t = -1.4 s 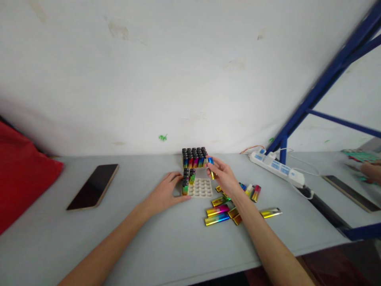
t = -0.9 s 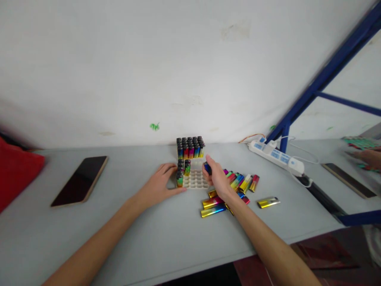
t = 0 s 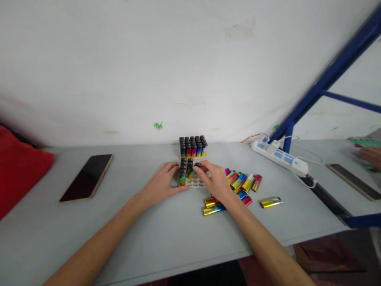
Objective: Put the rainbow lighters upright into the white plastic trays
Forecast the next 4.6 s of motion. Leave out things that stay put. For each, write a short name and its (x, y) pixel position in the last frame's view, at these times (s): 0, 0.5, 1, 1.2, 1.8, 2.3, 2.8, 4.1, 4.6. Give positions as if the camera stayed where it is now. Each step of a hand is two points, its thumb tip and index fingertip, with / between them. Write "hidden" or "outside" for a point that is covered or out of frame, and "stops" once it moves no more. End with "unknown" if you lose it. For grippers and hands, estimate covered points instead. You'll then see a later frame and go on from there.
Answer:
blue and gold lighter: hidden hidden (242, 180) (247, 180) (229, 145) (206, 165) (203, 164) (189, 174) (189, 174)
right hand: (191, 168)/(193, 172) (185, 176)/(191, 176) (237, 177)/(232, 172) (240, 181)/(236, 178) (225, 139)/(224, 142) (201, 148)/(204, 170) (202, 153)/(196, 168) (220, 167)/(217, 165) (225, 174)/(220, 168)

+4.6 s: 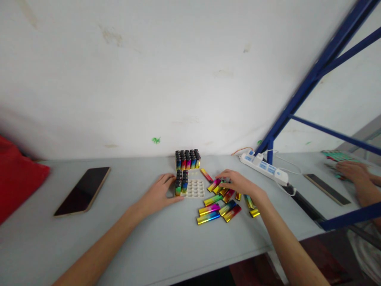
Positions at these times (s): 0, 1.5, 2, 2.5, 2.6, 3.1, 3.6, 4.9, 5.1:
magenta and gold lighter: (214, 185) hidden (194, 183) (188, 187) (187, 188) (184, 189) (179, 193) stops
left hand: (184, 197)/(180, 181) (185, 195)/(181, 180) (185, 195)/(181, 180) (185, 195)/(180, 180) (185, 195)/(180, 180) (183, 195)/(181, 180) (176, 201)/(178, 182) (182, 202)/(179, 181) (183, 203)/(180, 182)

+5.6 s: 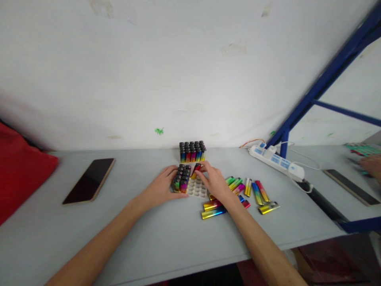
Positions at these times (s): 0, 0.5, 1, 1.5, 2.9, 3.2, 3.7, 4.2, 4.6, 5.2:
green and gold lighter: hidden (226, 184) (230, 181) (218, 163) (204, 171) (198, 176) (193, 173) stops
silver and gold lighter: (269, 207) (269, 207) (269, 207) (269, 207) (269, 207) (269, 207) (269, 207) (269, 207) (259, 201) (248, 194)
right hand: (193, 172)/(192, 167) (223, 171)/(222, 170) (233, 182)/(229, 178) (222, 151)/(221, 150) (198, 168)/(199, 175) (191, 171)/(202, 181) (184, 178)/(198, 186) (263, 179)/(263, 183) (237, 192)/(239, 178) (249, 188)/(251, 181)

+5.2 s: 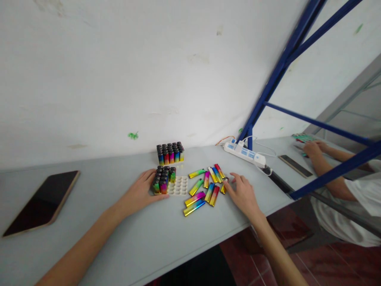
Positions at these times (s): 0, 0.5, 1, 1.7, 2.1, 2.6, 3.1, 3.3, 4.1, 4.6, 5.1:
silver and gold lighter: (224, 186) (235, 181) (187, 167) (182, 170) (175, 175) (172, 179) (173, 178) (172, 178) (173, 179) (173, 178) hidden
green and gold lighter: (197, 173) (197, 173) (197, 173) hidden hidden hidden (194, 173) (193, 166) (181, 166) (177, 166) (172, 177)
right hand: (226, 181)/(228, 174) (228, 172)/(229, 174) (180, 155)/(190, 169) (176, 169)/(184, 177) (172, 175)/(183, 182) (175, 175)/(182, 181) (199, 175)/(200, 172) (195, 166)/(199, 164) (178, 166)/(189, 175) (177, 168)/(181, 176) (171, 186)/(176, 187)

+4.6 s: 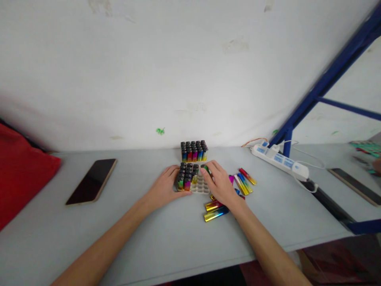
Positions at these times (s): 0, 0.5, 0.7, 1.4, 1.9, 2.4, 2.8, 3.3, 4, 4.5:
green and gold lighter: (207, 171) (196, 179) (194, 180) (194, 181) (194, 181) (194, 182) (194, 181) (194, 181) hidden hidden
red and gold lighter: (247, 176) (247, 176) (247, 176) (245, 174) (237, 158) (224, 163) (214, 173) (209, 171) (194, 182) (194, 184)
right hand: (200, 168)/(203, 176) (192, 184)/(197, 187) (192, 186)/(200, 191) (246, 174)/(244, 172) (231, 157)/(236, 156) (215, 154)/(218, 164) (208, 159)/(214, 178) (203, 171)/(204, 174) (187, 188)/(198, 192) (233, 169)/(234, 170)

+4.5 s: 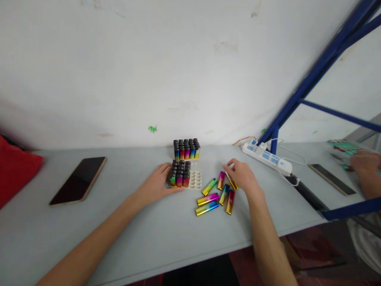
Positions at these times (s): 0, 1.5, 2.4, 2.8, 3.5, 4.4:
blue and gold lighter: hidden (201, 171) (200, 171) (200, 170) (197, 165) (195, 165)
right hand: (224, 166)/(225, 167) (196, 158)/(199, 175) unknown

